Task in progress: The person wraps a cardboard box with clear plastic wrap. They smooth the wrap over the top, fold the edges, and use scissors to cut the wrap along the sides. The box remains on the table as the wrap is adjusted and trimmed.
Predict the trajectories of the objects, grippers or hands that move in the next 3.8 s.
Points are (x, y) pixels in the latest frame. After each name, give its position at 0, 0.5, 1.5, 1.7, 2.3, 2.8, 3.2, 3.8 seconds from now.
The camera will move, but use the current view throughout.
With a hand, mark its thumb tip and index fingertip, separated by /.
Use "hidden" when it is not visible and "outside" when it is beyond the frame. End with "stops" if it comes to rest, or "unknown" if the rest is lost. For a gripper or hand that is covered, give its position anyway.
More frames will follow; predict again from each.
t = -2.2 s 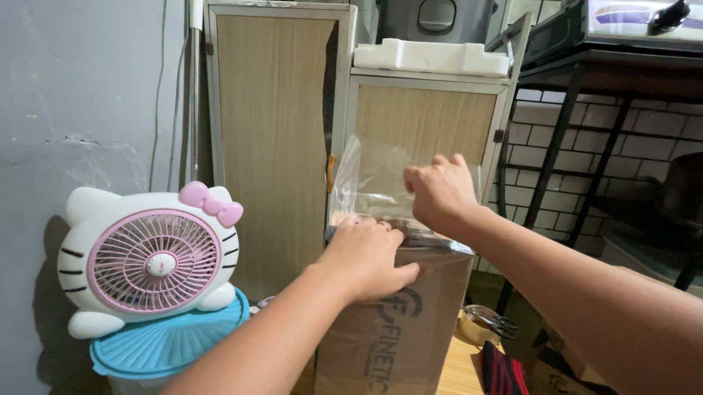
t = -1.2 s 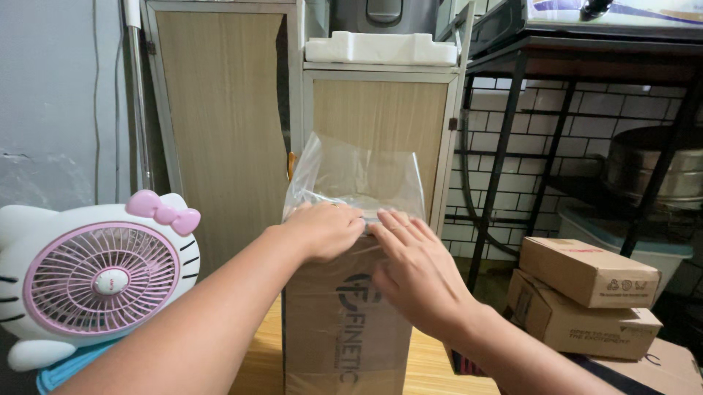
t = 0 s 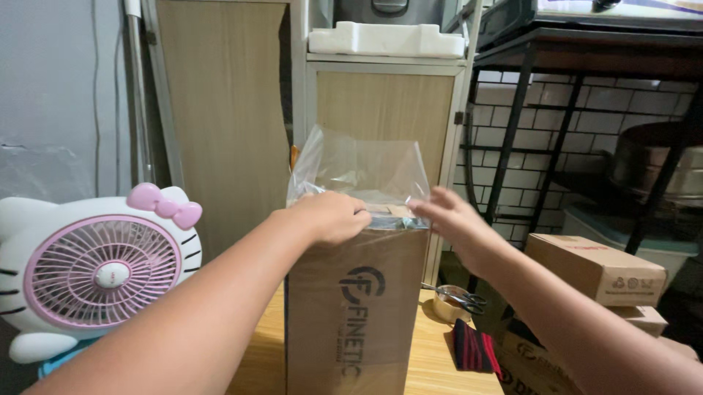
clear plastic wrap: (362, 184) (347, 185) (361, 210) (362, 214) (362, 207) (380, 206) (342, 193) (335, 186)
left hand: (365, 217)/(362, 220) (373, 214)/(368, 216) (356, 203)/(351, 191) (357, 195)/(351, 177) (360, 156)/(350, 148) (376, 174)/(373, 176) (371, 274)/(345, 215) (365, 274)/(357, 203)
right hand: (415, 202)/(421, 191) (399, 221)/(400, 205) (391, 248)/(380, 216) (390, 252)/(377, 221) (385, 266)/(370, 228) (387, 266)/(373, 227) (395, 246)/(384, 218) (365, 252)/(370, 211)

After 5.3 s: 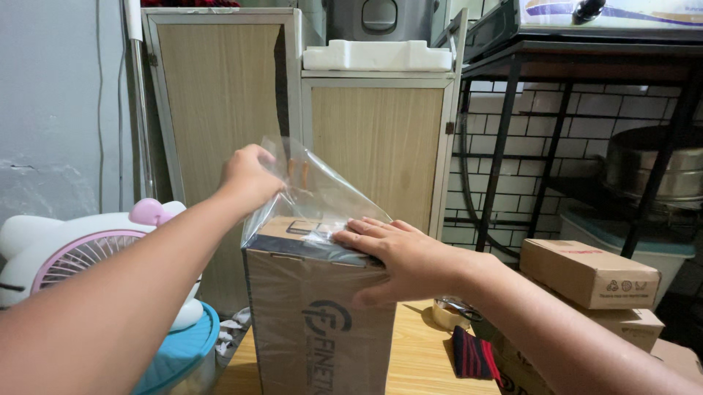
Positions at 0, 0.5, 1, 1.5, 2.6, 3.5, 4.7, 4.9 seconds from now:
clear plastic wrap: (315, 205) (306, 203) (299, 210) (299, 208) (330, 205) (355, 211) stops
left hand: (287, 188)/(273, 161) (290, 228)/(287, 195) (294, 239)/(285, 198) (298, 242)/(293, 204) (294, 207)/(289, 208) (325, 149)/(329, 149) (372, 261)/(346, 249) (366, 272)/(339, 257)
right hand: (362, 302)/(334, 231) (330, 206)/(325, 196) (320, 192)/(311, 174) (312, 184)/(316, 178) (339, 281)/(345, 226) (334, 306)/(340, 230) (352, 176)/(354, 173) (343, 159)/(344, 160)

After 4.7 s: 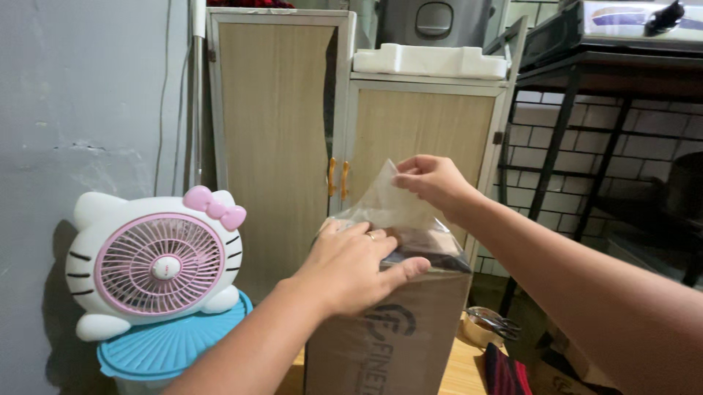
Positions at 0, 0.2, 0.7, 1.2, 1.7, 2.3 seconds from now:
clear plastic wrap: (393, 211) (395, 213) (403, 223) (414, 233) (397, 233) (394, 231)
left hand: (422, 266)/(390, 252) (413, 276)/(382, 259) (413, 260)/(394, 242) (400, 253)/(393, 246) (381, 243)/(385, 232) (387, 237)/(381, 201)
right hand: (396, 180)/(398, 177) (389, 163)/(389, 164) (403, 205)/(401, 203) (414, 216)/(409, 212) (404, 227)/(400, 219) (403, 215)/(401, 209)

